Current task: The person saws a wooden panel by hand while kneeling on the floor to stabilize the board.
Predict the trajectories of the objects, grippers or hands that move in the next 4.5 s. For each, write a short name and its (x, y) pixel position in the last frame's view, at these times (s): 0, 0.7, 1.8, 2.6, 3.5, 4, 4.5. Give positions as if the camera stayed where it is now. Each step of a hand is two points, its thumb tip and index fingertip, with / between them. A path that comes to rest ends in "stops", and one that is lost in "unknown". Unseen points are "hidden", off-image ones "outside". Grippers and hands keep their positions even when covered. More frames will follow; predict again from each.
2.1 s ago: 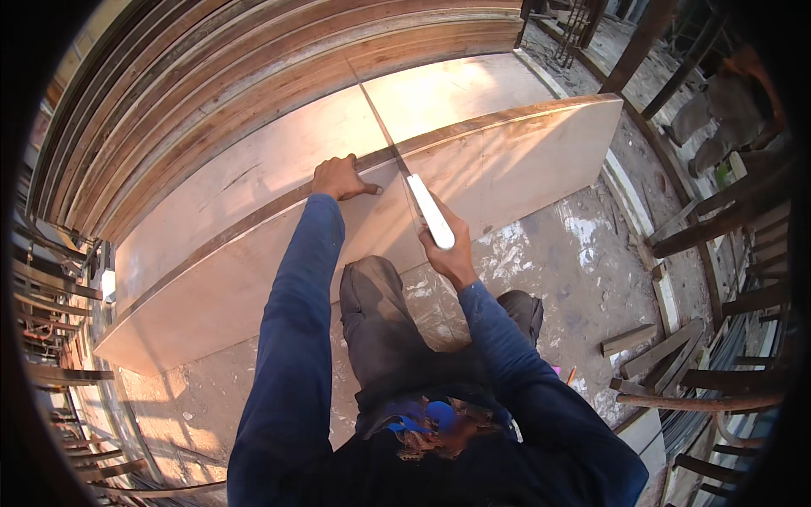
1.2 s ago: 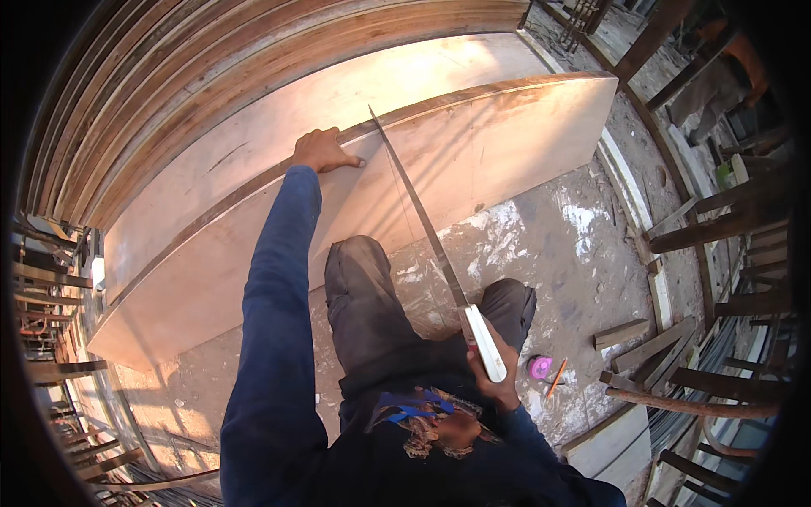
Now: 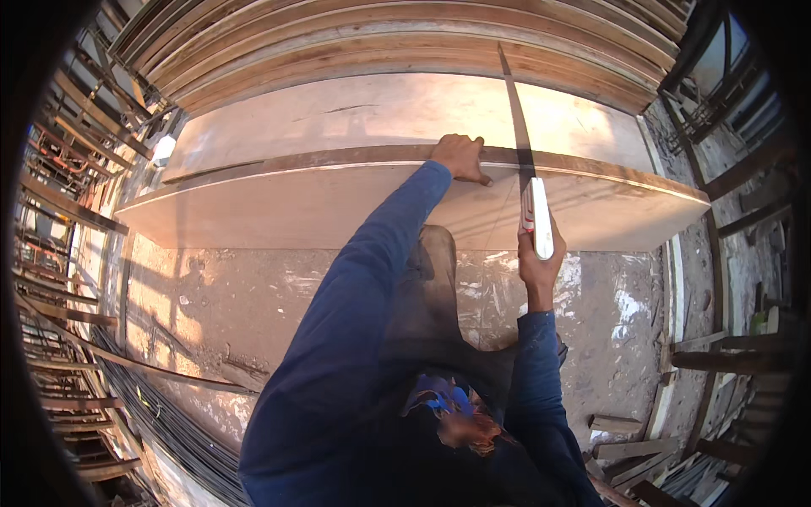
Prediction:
hand saw with white handle: (527, 165) (524, 182) (521, 142) (521, 140) (514, 176) (502, 148) (497, 136)
long framed plywood panel: (412, 196) (464, 192) (462, 191) (398, 186) (385, 209) (435, 200) (417, 190)
left hand: (488, 187)/(473, 151) (485, 176)/(474, 133) (487, 182)/(473, 146) (485, 179)/(473, 146) (472, 219)/(468, 189) (473, 192)/(463, 158) (475, 186)/(469, 153)
right hand: (526, 229)/(539, 204) (518, 254)/(537, 223) (522, 205)/(534, 179) (518, 205)/(530, 182) (515, 261)/(528, 227) (503, 215)/(516, 175) (494, 197)/(511, 159)

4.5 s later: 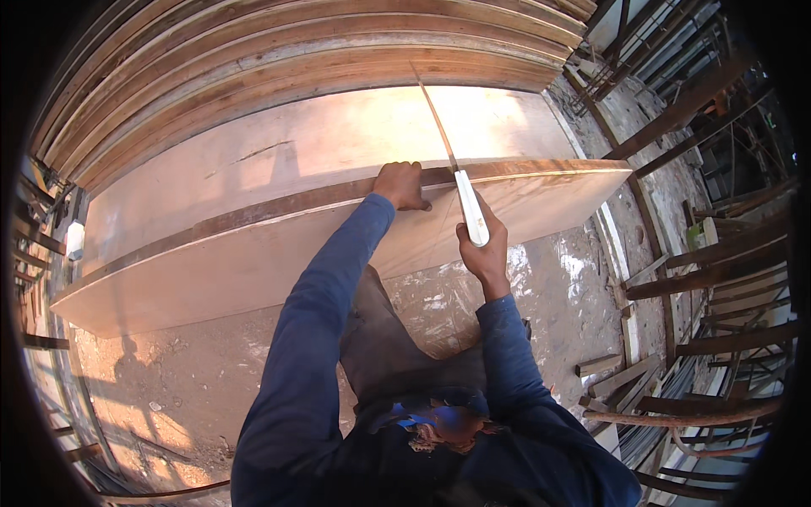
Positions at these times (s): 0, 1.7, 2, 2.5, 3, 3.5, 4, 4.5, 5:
hand saw with white handle: (455, 165) (465, 191) (487, 295) (490, 298) (486, 302) (487, 290) (484, 299) (487, 309) (487, 309)
long framed plywood panel: (367, 228) (401, 221) (401, 223) (404, 224) (403, 229) (407, 220) (414, 221) stops
left hand: (426, 211)/(410, 178) (419, 204)/(399, 163) (418, 201)/(398, 165) (421, 203)/(401, 162) (420, 210)/(400, 173) (419, 210)/(398, 175) stops
right hand: (464, 226)/(474, 185) (470, 259)/(481, 224) (497, 352)/(507, 322) (501, 354)/(509, 321) (497, 355)/(505, 323) (496, 356)/(506, 322) (492, 367)/(503, 333) (495, 378)/(505, 344) (494, 373)/(506, 338)

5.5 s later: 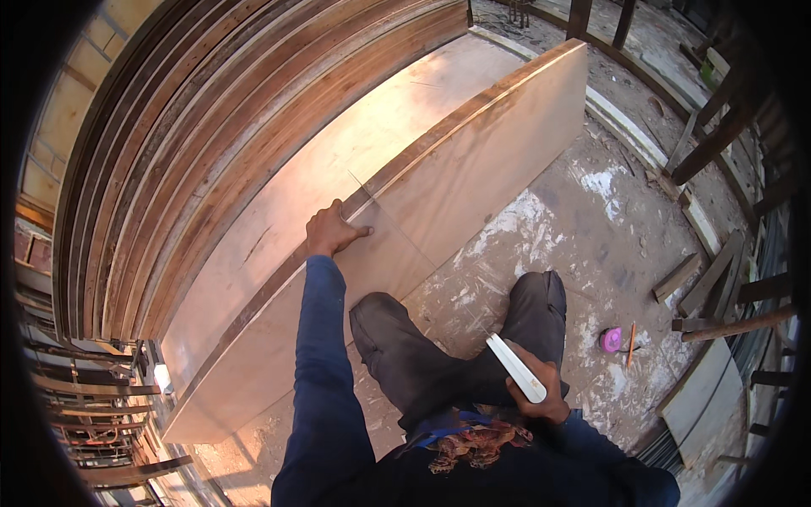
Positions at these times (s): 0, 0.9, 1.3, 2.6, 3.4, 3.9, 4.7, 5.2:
hand saw with white handle: (464, 304) (433, 270) (385, 212) (445, 276) (416, 240) (402, 228) (413, 244) (425, 252)
long framed plywood panel: (380, 246) (380, 245) (378, 246) (373, 244) (370, 248) stops
right hand: (504, 366)/(497, 328) (475, 335)/(469, 296) (435, 279)/(429, 242) (480, 328)/(470, 289) (462, 302)/(456, 269) (453, 291)/(446, 258) (459, 301)/(452, 267) (473, 311)/(464, 275)

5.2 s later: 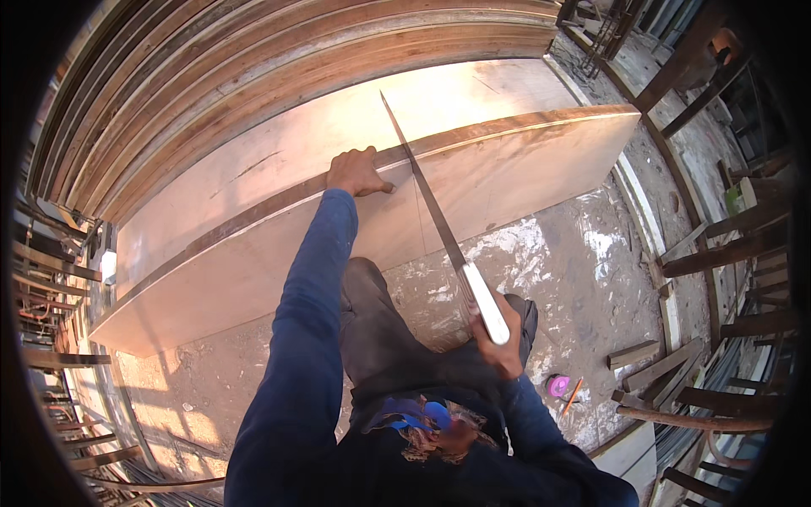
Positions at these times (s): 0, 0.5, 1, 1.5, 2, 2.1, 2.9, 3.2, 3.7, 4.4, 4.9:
hand saw with white handle: (449, 240) (455, 264) (461, 273) (463, 282) (463, 291) (437, 225) (447, 261) (409, 155) (426, 189) (415, 174) (413, 163)
left hand: (391, 190)/(368, 161) (390, 191)/(369, 160) (391, 190)/(368, 161) (388, 188)/(366, 158) (387, 187)/(365, 155) (387, 188)/(364, 158) (386, 186)/(364, 155) (388, 190)/(365, 157) (388, 190)/(364, 158) (380, 184)/(354, 150) (383, 186)/(358, 154)
right hand: (472, 313)/(476, 276) (475, 330)/(480, 296) (479, 334)/(483, 297) (479, 342)/(484, 305) (480, 341)/(486, 306) (461, 295)/(467, 256) (465, 328)/(472, 295) (437, 243)/(442, 207) (454, 272)/(458, 235) (435, 249)/(443, 214) (440, 240)/(441, 205)

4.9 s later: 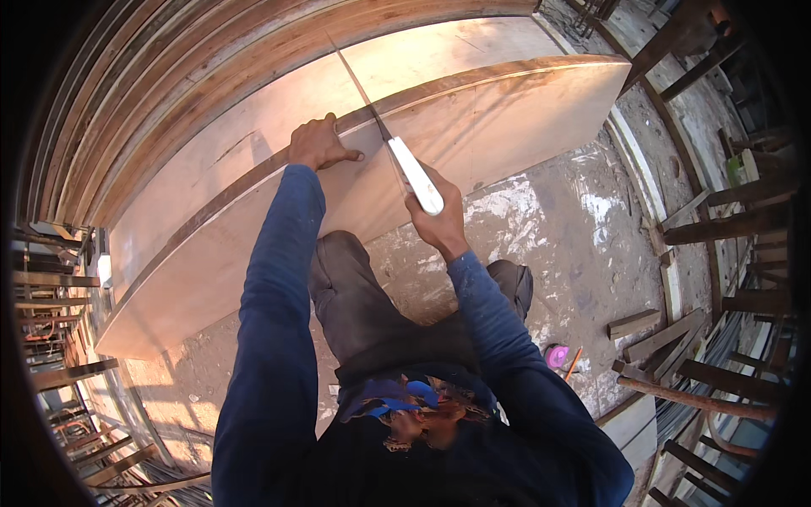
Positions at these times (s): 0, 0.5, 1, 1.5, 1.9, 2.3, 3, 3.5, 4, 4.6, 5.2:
hand saw with white handle: (384, 131) (404, 177) (414, 196) (417, 206) (448, 263) (414, 198) (439, 248) (447, 265) (418, 210) (409, 182) (411, 179)
left hand: (359, 156)/(331, 125) (359, 159)/(332, 125) (360, 156)/(332, 126) (358, 154)/(332, 123) (356, 149)/(330, 119) (355, 148)/(329, 116) (357, 150)/(331, 116) (355, 149)/(327, 118) (350, 141)/(325, 113) stops
right hand: (419, 212)/(418, 173) (439, 254)/(440, 215) (447, 273)/(449, 237) (447, 272)/(449, 233) (471, 324)/(474, 286) (442, 273)/(443, 240) (459, 305)/(460, 266) (469, 334)/(475, 295) (452, 297)/(454, 260) (445, 262)/(446, 234) (446, 247)/(448, 221)

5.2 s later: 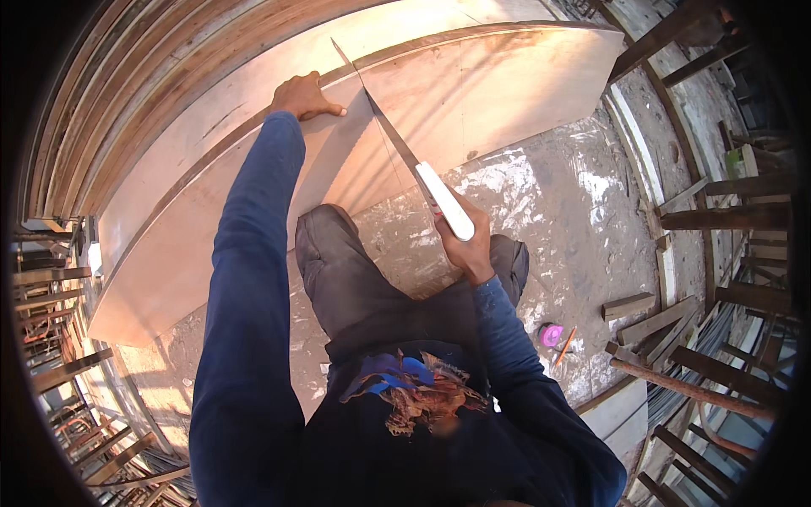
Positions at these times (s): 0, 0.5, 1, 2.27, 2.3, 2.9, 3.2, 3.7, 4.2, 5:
hand saw with white handle: (405, 153) (414, 175) (421, 190) (421, 196) (426, 201) (466, 210) (423, 185) (424, 208) (418, 199) (397, 145)
long framed plywood panel: (342, 144) (340, 144) (338, 143) (393, 195) (393, 198) (385, 196) (381, 183) (349, 152) (349, 153) (343, 139)
left hand: (345, 115)/(317, 88) (343, 116)/(313, 84) (338, 119)/(310, 91) (383, 228)/(363, 209) (382, 234)/(364, 214) (368, 224)/(366, 219) (371, 206)/(350, 182) (354, 133)/(318, 105) (356, 133)/(321, 97) (346, 115)/(320, 86)
right hand: (442, 225)/(444, 198) (450, 248)/(453, 218) (455, 277)/(456, 240) (453, 310)/(464, 283) (454, 313)/(465, 286) (458, 338)/(465, 308) (449, 305)/(457, 265) (450, 284)/(455, 251) (446, 277)/(450, 238) (427, 215)/(430, 176)

